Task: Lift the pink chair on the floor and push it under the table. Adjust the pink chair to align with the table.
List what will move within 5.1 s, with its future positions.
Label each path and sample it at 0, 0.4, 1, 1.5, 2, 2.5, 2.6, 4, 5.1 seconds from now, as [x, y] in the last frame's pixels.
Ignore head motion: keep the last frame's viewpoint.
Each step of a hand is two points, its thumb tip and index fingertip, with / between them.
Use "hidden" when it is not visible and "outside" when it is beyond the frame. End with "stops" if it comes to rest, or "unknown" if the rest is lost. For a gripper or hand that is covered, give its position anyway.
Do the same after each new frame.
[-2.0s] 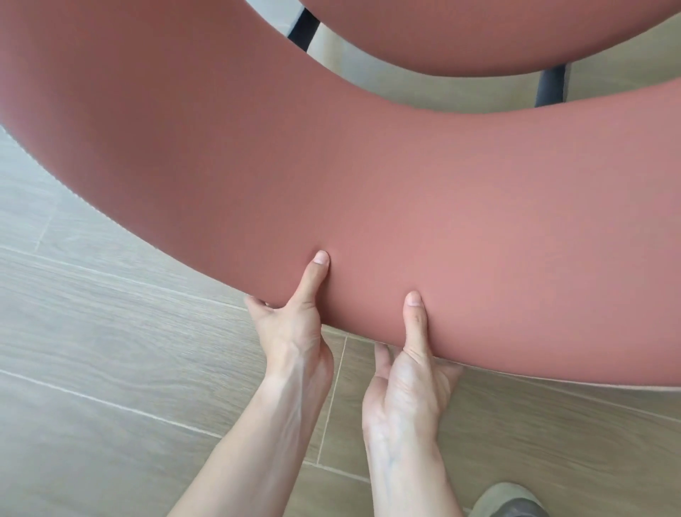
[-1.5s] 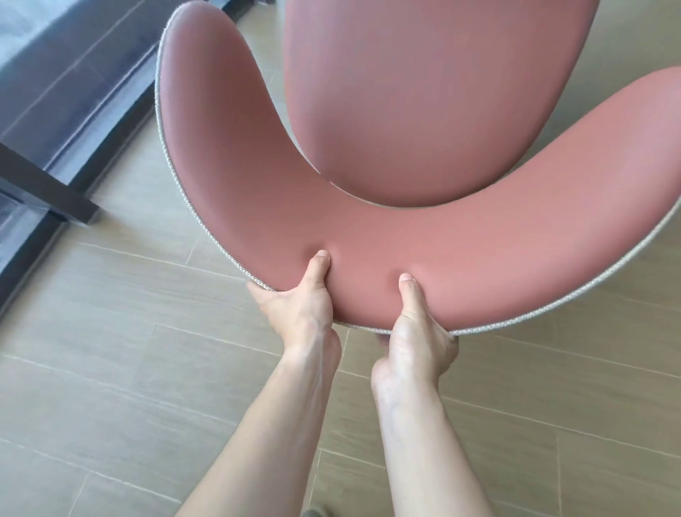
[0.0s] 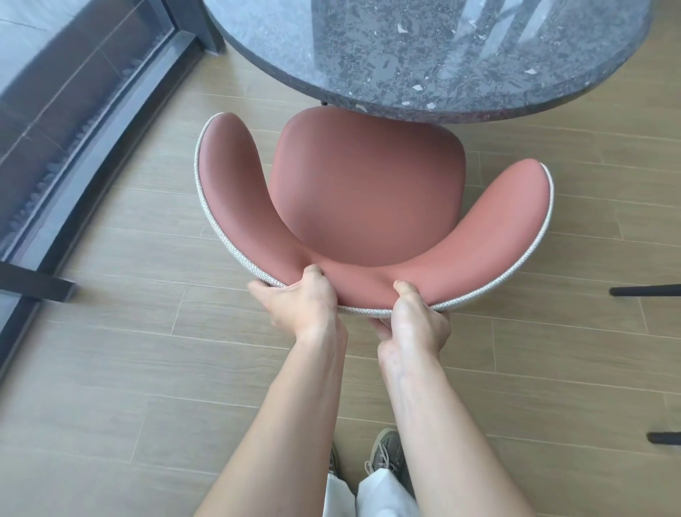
pink chair with curved backrest: [367, 229] [363, 218] [348, 216] [348, 216] [348, 216] [348, 216] [348, 216] [361, 227] [353, 291]
left hand: [311, 272]/[284, 279] [309, 237]/[286, 258] unknown
right hand: [390, 282]/[409, 284] [390, 253]/[397, 259] unknown

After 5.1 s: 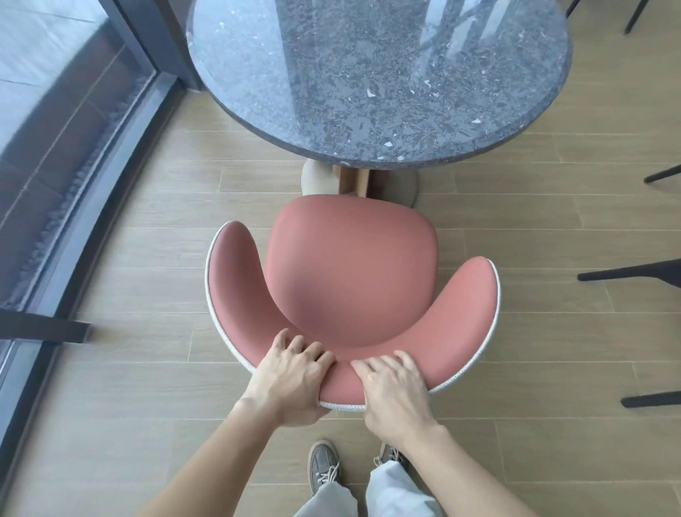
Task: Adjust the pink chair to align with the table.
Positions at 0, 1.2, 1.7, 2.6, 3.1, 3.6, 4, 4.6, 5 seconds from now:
pink chair with curved backrest: [351, 304] [342, 226] [385, 249] [416, 288] [364, 254] stops
left hand: [328, 400]/[321, 364] [329, 291]/[323, 263] [397, 322]/[382, 307] [450, 357]/[421, 333] unknown
right hand: [373, 389]/[354, 362] [350, 285]/[343, 264] [433, 313]/[411, 301] [428, 374]/[428, 321] unknown

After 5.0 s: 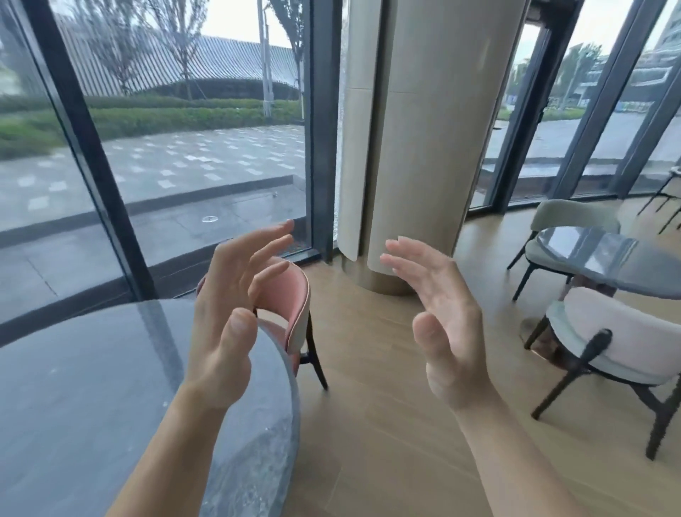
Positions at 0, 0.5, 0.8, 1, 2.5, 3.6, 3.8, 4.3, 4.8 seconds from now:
pink chair with curved backrest: [275, 314] [275, 314] [275, 314] [275, 314] [275, 314] [260, 309] [270, 303] [287, 294] [275, 310]
left hand: [244, 281]/[277, 217] [377, 169]/[362, 159] [378, 155]/[361, 149] [379, 141]/[361, 136] [283, 153]/[268, 162] [291, 269]/[285, 285] [298, 264]/[295, 280] [312, 255]/[311, 271] [299, 273]/[295, 288]
right hand: [423, 294]/[395, 243] [432, 168]/[408, 161] [415, 154]/[397, 149] [407, 142]/[387, 139] [255, 156]/[238, 170] [274, 269]/[272, 276] [281, 264]/[281, 270] [294, 257]/[297, 265] [283, 274]/[282, 281]

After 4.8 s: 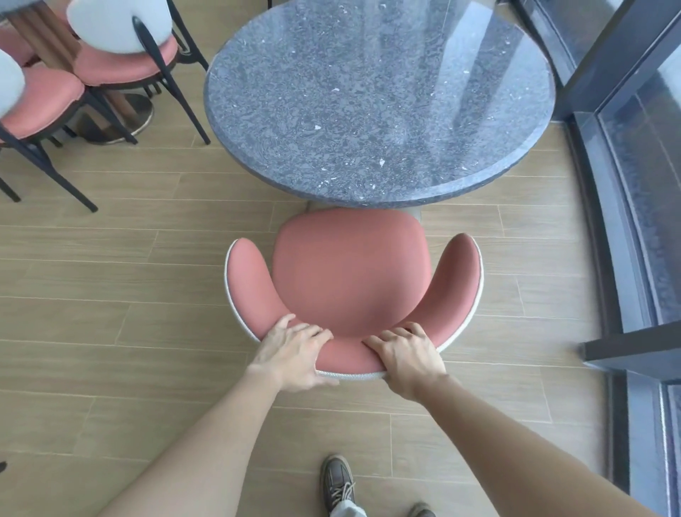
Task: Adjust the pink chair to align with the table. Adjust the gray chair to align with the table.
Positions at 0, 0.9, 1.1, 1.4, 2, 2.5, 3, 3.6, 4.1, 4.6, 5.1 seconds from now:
pink chair with curved backrest: [352, 293] [344, 272] [344, 273] [342, 296] [348, 311] [368, 319] [374, 323] [346, 318] [346, 318] hidden hidden
left hand: [342, 378]/[331, 332] [305, 337]/[309, 298] [305, 335]/[307, 302] [303, 379]/[301, 340] [321, 408]/[331, 362] [353, 426]/[365, 381] [370, 443]/[376, 384] unknown
right hand: [384, 361]/[368, 335] [344, 336]/[350, 313] [343, 333]/[349, 311] [349, 374]/[351, 352] [369, 398]/[371, 377] [415, 416]/[412, 400] [409, 426]/[410, 395] unknown

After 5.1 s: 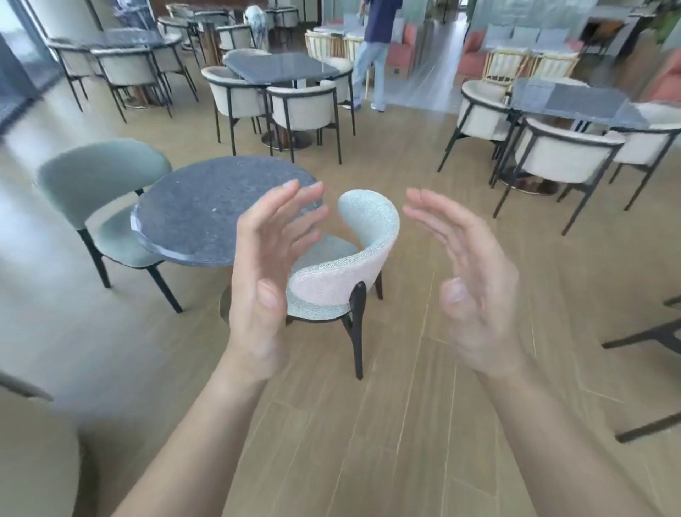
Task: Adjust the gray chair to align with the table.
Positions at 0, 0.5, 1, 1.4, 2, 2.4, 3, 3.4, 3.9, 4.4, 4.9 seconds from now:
gray fabric chair: [338, 267] [338, 267] [338, 267] [338, 267] [336, 264] [337, 265] [336, 262] [362, 267] [361, 264] [341, 254] [345, 262]
left hand: [278, 253]/[302, 173] [357, 130]/[345, 113] [397, 99]/[377, 90] [430, 112]/[393, 116] [400, 239]/[375, 238] [394, 243]/[376, 246] [391, 247]/[373, 247] [421, 252]/[403, 254] [419, 254]/[401, 252] [393, 243]/[373, 243] [396, 260]/[379, 260]
right hand: [448, 256]/[424, 194] [425, 132]/[402, 119] [429, 101]/[401, 95] [429, 94]/[391, 104] [403, 234]/[376, 229] [394, 234]/[379, 234] [391, 236]/[379, 235] [419, 241]/[405, 240] [417, 241]/[402, 241] [393, 234]/[378, 233] [397, 251]/[381, 251]

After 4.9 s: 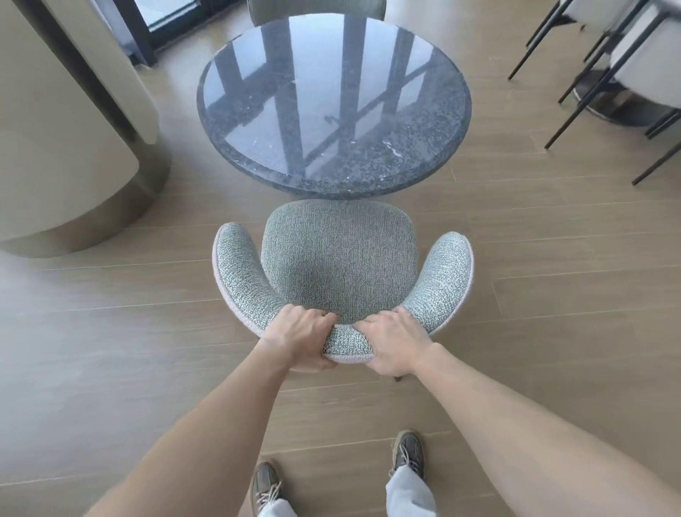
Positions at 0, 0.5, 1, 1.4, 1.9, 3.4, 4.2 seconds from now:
gray fabric chair: [340, 279] [270, 301] [268, 284] [272, 273] [267, 288] outside hidden
left hand: [338, 358]/[323, 328] [241, 393]/[230, 355] [240, 364]/[244, 332] [241, 350]/[243, 319] [236, 383]/[243, 332] outside outside
right hand: [359, 352]/[354, 323] [273, 385]/[268, 348] [271, 357]/[270, 324] [269, 344]/[273, 314] [246, 376]/[262, 330] outside outside

